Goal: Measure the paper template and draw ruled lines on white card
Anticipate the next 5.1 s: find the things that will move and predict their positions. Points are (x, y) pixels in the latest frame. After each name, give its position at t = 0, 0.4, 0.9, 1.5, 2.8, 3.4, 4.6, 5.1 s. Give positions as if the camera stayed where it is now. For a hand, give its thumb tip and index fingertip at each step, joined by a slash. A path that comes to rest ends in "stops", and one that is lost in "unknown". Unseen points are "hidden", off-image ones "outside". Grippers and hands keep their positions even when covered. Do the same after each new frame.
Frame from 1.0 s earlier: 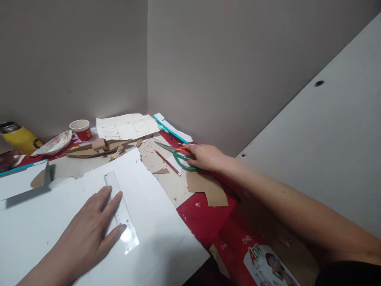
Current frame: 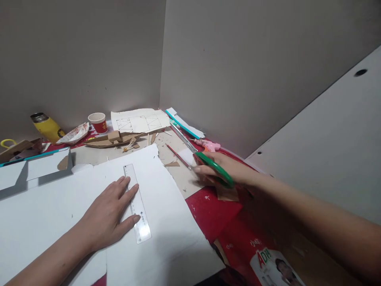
green and orange scissors: (178, 149) (159, 148) (162, 140) (167, 138) (145, 158) (112, 182) (181, 160) (182, 168)
clear plastic ruler: (137, 203) (137, 203) (140, 201) (136, 200) (126, 195) (125, 199) (81, 195) (74, 207)
white card sheet: (155, 218) (155, 218) (159, 216) (153, 212) (144, 206) (148, 214) (107, 209) (98, 222)
left hand: (135, 215)/(138, 187) (135, 216)/(138, 188) (136, 214)/(139, 183) (111, 168)/(102, 164) (105, 171)/(98, 172) (114, 176)/(107, 172) (74, 164)/(70, 157) (78, 171)/(74, 163)

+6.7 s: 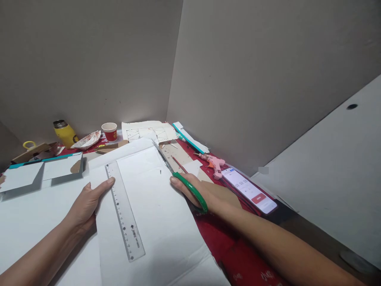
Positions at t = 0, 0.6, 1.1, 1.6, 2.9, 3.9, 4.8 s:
green and orange scissors: (179, 176) (177, 169) (176, 164) (204, 165) (203, 184) (207, 187) (195, 182)
clear plastic ruler: (125, 211) (129, 215) (128, 213) (92, 199) (90, 203) (90, 208) (97, 208)
white card sheet: (150, 216) (153, 220) (150, 221) (112, 212) (111, 218) (111, 222) (119, 220)
narrow white card strip: hidden hidden hidden hidden (138, 139) (141, 145) (147, 148)
left hand: (116, 181)/(109, 177) (120, 182)/(114, 176) (120, 182)/(115, 177) (94, 172)/(92, 163) (109, 165)/(110, 151) (112, 167)/(109, 164) (122, 168)/(117, 160)

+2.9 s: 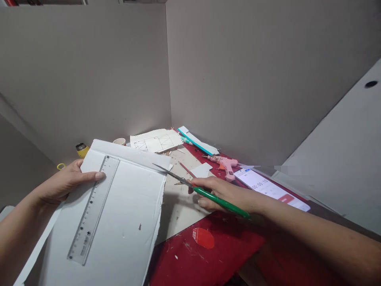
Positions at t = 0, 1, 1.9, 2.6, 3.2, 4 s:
green and orange scissors: (198, 190) (202, 193) (190, 189) (186, 189) (188, 188) (183, 185)
clear plastic ruler: (93, 210) (93, 214) (98, 214) (103, 214) (101, 215) (108, 216)
white card sheet: (110, 222) (110, 226) (116, 224) (120, 224) stops
narrow white card strip: (131, 153) (135, 158) (139, 160) (146, 163) (145, 163) (151, 163)
left hand: (107, 178)/(109, 167) (109, 180)/(110, 177) (116, 180)/(116, 173) (118, 182)/(121, 174) (122, 180)/(122, 175) (128, 181)/(128, 174)
right hand: (193, 203)/(190, 197) (198, 205)/(210, 203) (187, 201)/(187, 196) (179, 201)/(186, 197) (182, 199)/(191, 199) (175, 200)/(193, 198)

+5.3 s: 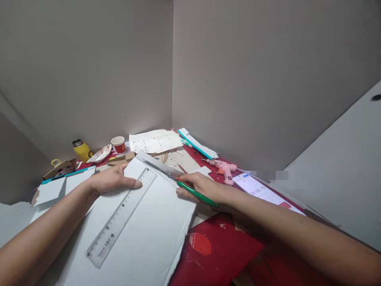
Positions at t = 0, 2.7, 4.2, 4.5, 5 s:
green and orange scissors: (182, 184) (189, 172) stops
clear plastic ruler: (121, 217) (137, 212) (146, 193) stops
white card sheet: (136, 232) (160, 233) (185, 231) (196, 224) (173, 194)
large flattened white cardboard box: (42, 213) (42, 213) (59, 273) (57, 264) (58, 278)
narrow white card strip: (160, 164) outside hidden hidden hidden
left hand: (145, 186)/(143, 176) (126, 198)/(125, 194) (106, 206)/(105, 194) (140, 269)/(124, 217) (39, 225)/(22, 217)
right hand: (174, 193)/(186, 193) (312, 279)/(310, 274) (183, 195)/(178, 184) (192, 189)/(187, 181) (170, 197)/(165, 189)

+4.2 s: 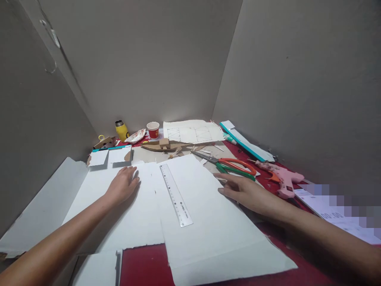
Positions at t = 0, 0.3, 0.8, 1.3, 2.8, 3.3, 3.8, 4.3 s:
white card sheet: (211, 222) (226, 220) (215, 214) stops
large flattened white cardboard box: (104, 214) (104, 208) (103, 217) (102, 223) hidden (102, 188) (67, 204) (67, 204)
cardboard boat hull: (105, 144) (105, 144) (105, 144) (105, 144) (105, 144) (109, 144) (103, 135) (94, 111)
left hand: (139, 178)/(137, 169) (165, 236)/(152, 191) (93, 177)/(83, 169) (66, 184)/(60, 178) unknown
right hand: (218, 187)/(212, 176) (231, 184)/(223, 175) (204, 185)/(198, 176) (155, 187)/(157, 189) unknown

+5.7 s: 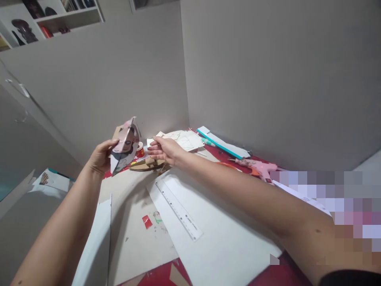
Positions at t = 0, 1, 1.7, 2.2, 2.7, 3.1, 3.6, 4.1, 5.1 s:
cardboard boat hull: (124, 147) (152, 213) (144, 208) (144, 211) (143, 211) (137, 213) (135, 214) (137, 213) (144, 214)
curved brown cardboard canopy: (119, 133) (151, 213) (142, 208) (139, 210) (136, 206) (136, 180) (133, 176) (124, 183) (124, 183)
left hand: (121, 140)/(128, 142) (140, 194)/(158, 194) (130, 197)/(141, 189) (128, 200)/(138, 192) (128, 200)/(140, 192) (124, 202)/(141, 197) (120, 202)/(136, 197) (123, 202)/(140, 198) (139, 209)/(141, 198)
right hand: (153, 137)/(151, 143) (153, 188)/(147, 191) (141, 205)/(140, 180) (141, 211)/(133, 190) (138, 207)/(134, 185) (137, 178)/(137, 169) (132, 179)/(130, 164) (129, 184)/(131, 176) (146, 195)/(138, 195)

